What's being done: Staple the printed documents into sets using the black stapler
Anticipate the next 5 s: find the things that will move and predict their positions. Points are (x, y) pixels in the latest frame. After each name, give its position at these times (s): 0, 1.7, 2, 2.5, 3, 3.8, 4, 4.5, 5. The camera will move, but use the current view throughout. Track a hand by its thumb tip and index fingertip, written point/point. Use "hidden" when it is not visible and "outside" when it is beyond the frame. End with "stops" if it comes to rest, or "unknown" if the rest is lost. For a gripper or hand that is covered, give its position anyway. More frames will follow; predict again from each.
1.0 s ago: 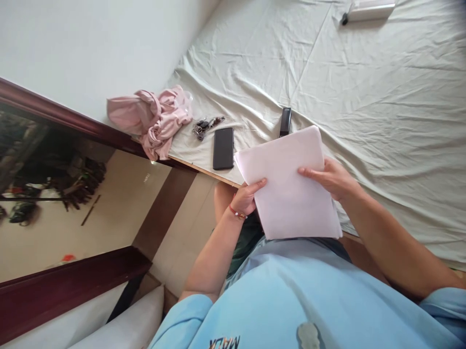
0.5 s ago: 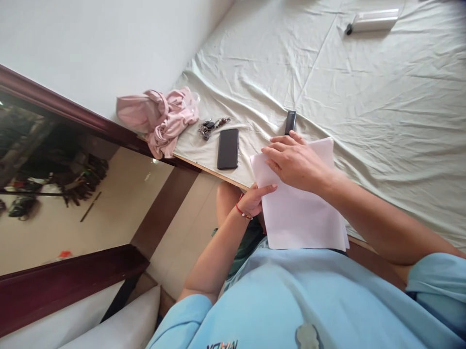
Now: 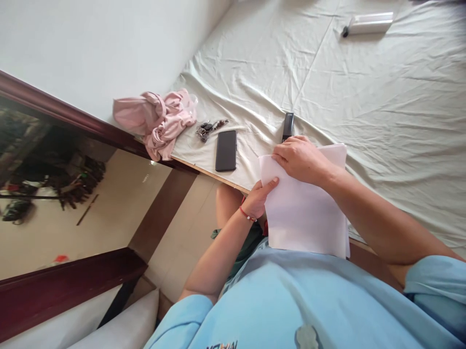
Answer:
left hand: (280, 178)/(283, 177) (290, 176)/(290, 179) (289, 173)/(287, 179) (256, 171)/(254, 169) (235, 149)/(216, 136) (233, 166)/(211, 158) (233, 165)/(216, 158) (224, 166)/(222, 164) (227, 164)/(215, 157)

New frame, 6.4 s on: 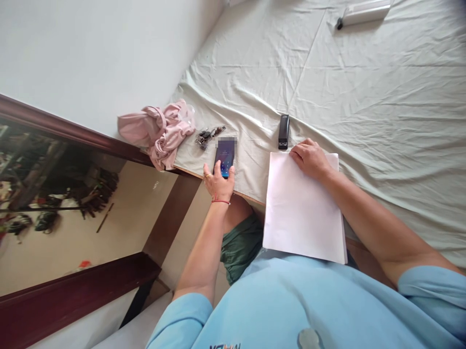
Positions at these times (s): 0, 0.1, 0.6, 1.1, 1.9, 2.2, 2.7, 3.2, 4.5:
left hand: (231, 169)/(217, 161) (231, 169)/(216, 160) (253, 199)/(249, 191) (282, 223)/(288, 229) (282, 223)/(288, 224) (270, 216)/(275, 217) (261, 209)/(261, 207) (267, 197)/(259, 188) (270, 206)/(270, 210)
right hand: (290, 152)/(290, 158) (290, 152)/(290, 158) (294, 149)/(293, 155) (299, 146)/(298, 151) (320, 174)/(316, 172) (319, 173)/(316, 172) (318, 174)/(317, 174) (319, 173)/(319, 175) (317, 173)/(322, 178)

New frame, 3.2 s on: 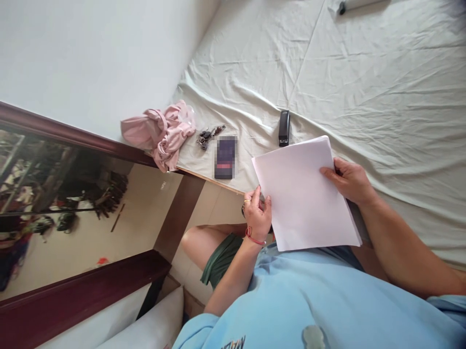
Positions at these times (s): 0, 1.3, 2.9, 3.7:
left hand: (269, 195)/(261, 186) (272, 204)/(272, 208) (313, 221)/(316, 225) (270, 212)/(271, 213)

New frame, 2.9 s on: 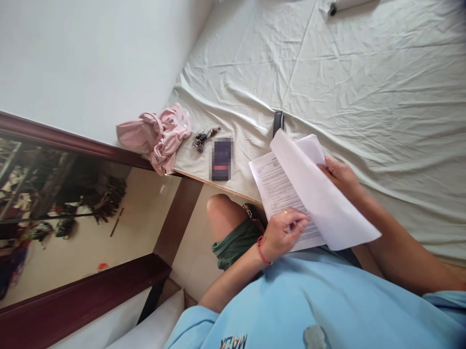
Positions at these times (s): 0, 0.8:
left hand: (308, 221)/(312, 224) (266, 212)/(268, 213)

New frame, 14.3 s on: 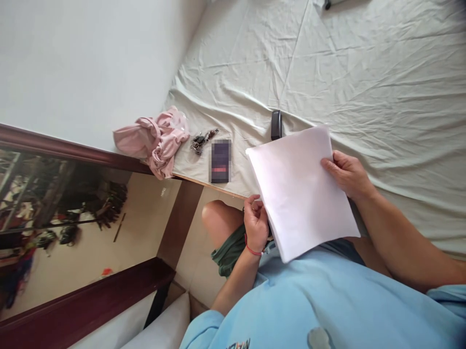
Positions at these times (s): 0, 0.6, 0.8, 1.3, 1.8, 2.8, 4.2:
stack of white printed papers: (299, 192) (300, 183) (298, 185) (299, 192) (301, 191) (311, 189) (309, 187)
left hand: (268, 203)/(260, 198) (262, 204)/(269, 204) (265, 204)/(269, 209) (263, 202)/(261, 205) (261, 200)/(252, 196) (259, 205)/(263, 202) (261, 202)/(257, 209)

